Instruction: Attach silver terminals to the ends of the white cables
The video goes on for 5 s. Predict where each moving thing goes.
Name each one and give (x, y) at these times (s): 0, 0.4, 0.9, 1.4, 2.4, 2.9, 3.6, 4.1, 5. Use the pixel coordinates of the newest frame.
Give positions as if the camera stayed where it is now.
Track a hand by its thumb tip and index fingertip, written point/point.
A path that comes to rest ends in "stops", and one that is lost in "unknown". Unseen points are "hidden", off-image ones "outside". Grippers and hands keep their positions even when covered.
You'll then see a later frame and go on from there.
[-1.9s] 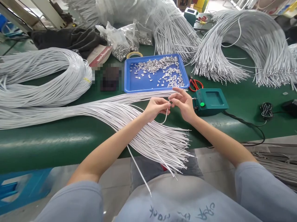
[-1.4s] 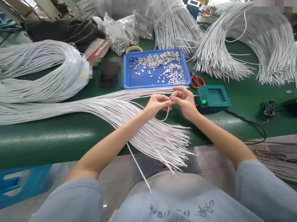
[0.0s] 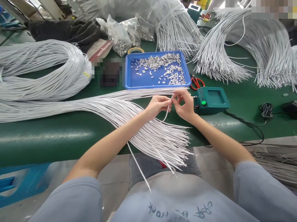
left hand: (175, 102)/(173, 104) (170, 96)/(167, 97) (173, 102)/(172, 104) (172, 100)/(171, 103) (176, 104)/(174, 104) (175, 103)/(173, 104) (177, 104)/(170, 104) (176, 103)/(173, 105) (171, 101)/(171, 103)
right hand: (174, 99)/(172, 94) (175, 98)/(173, 94) (171, 99)/(170, 90) (170, 99)/(168, 94) (172, 98)/(174, 92) (171, 98)/(174, 94) (169, 102)/(175, 100) (170, 99)/(179, 100) (171, 99)/(167, 98)

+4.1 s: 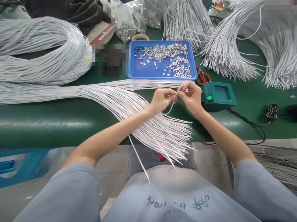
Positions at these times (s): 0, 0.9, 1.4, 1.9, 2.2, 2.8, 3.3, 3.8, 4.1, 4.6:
white cable: (172, 107) (169, 104) (171, 107) (168, 114) (168, 109) (171, 107) (170, 108) (170, 108) (170, 108) hidden
left hand: (180, 96)/(177, 98) (175, 93)/(175, 96) (176, 97)/(178, 100) (171, 97)/(177, 95) (174, 101)/(178, 92) (175, 97)/(174, 91) (175, 98)/(174, 93) (175, 100)/(174, 94) (176, 100)/(175, 93) (177, 121)/(174, 124)
right hand: (175, 91)/(184, 93) (176, 91)/(171, 91) (176, 93)/(176, 96) (179, 95)/(177, 98) (188, 92)/(187, 91) (191, 94)/(191, 95) (185, 96)/(184, 98) (190, 86)/(186, 85) (197, 83)/(191, 83) (171, 98)/(163, 99)

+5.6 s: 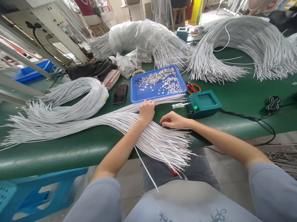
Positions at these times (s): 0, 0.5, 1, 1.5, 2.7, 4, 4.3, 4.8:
white cable: hidden hidden (180, 128) (164, 116) (168, 118) stops
left hand: (153, 106)/(153, 107) (152, 108)/(154, 108) (176, 125)/(175, 128) (169, 107)/(169, 106) (173, 112)/(172, 111) stops
right hand: (164, 124)/(160, 127) (163, 124)/(160, 126) (162, 127)/(165, 128) (172, 103)/(170, 96) (169, 106)/(168, 99) (168, 105)/(171, 98) (171, 105)/(175, 103) (168, 105)/(170, 107)

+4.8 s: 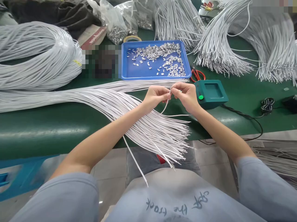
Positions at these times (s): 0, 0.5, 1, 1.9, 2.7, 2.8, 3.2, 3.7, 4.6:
white cable: (166, 105) (165, 106) (165, 105) (165, 106) (165, 105) (165, 105) (164, 105) (165, 105) (159, 107)
left hand: (176, 95)/(171, 97) (176, 96)/(172, 97) (174, 93)/(168, 95) (175, 96)/(169, 98) (174, 93)/(170, 96) (174, 93)/(170, 96) (174, 93)/(170, 96) (175, 96)/(170, 99) (167, 91)/(167, 96)
right hand: (170, 89)/(171, 92) (168, 88)/(172, 94) (172, 88)/(173, 88) (170, 91)/(170, 93) (176, 89)/(167, 85) (175, 89)/(166, 85) (175, 89)/(169, 90) (171, 89)/(169, 93) (169, 93)/(173, 97)

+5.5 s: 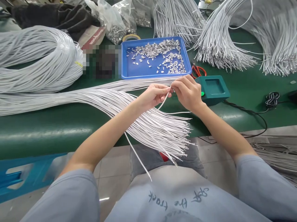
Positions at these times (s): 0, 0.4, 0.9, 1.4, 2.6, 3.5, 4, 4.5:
white cable: (164, 101) (162, 108) (166, 103) (168, 104) (167, 104) (165, 103) stops
left hand: (174, 89)/(173, 93) (169, 94)/(171, 97) (169, 95)/(172, 88) (171, 95)/(170, 90) (170, 96)/(170, 89) (171, 91)/(169, 93) (174, 94)/(168, 94) (176, 95)/(167, 96)
right hand: (173, 84)/(170, 91) (171, 92)/(171, 95) (184, 90)/(185, 91) (184, 92)/(186, 92) (180, 93)/(181, 92) (174, 85)/(171, 79) (169, 88)/(167, 85) (170, 89)/(168, 87)

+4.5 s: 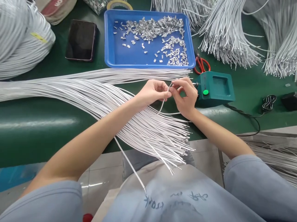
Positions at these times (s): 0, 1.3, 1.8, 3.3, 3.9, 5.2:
left hand: (178, 95)/(166, 95) (179, 94)/(171, 96) (178, 92)/(171, 95) (175, 113)/(172, 114) (179, 124)/(179, 126) (179, 92)/(173, 94)
right hand: (171, 87)/(168, 84) (179, 84)/(174, 77) (172, 85)/(172, 78) (168, 85)/(164, 88) (164, 89)/(160, 93) (176, 85)/(175, 86)

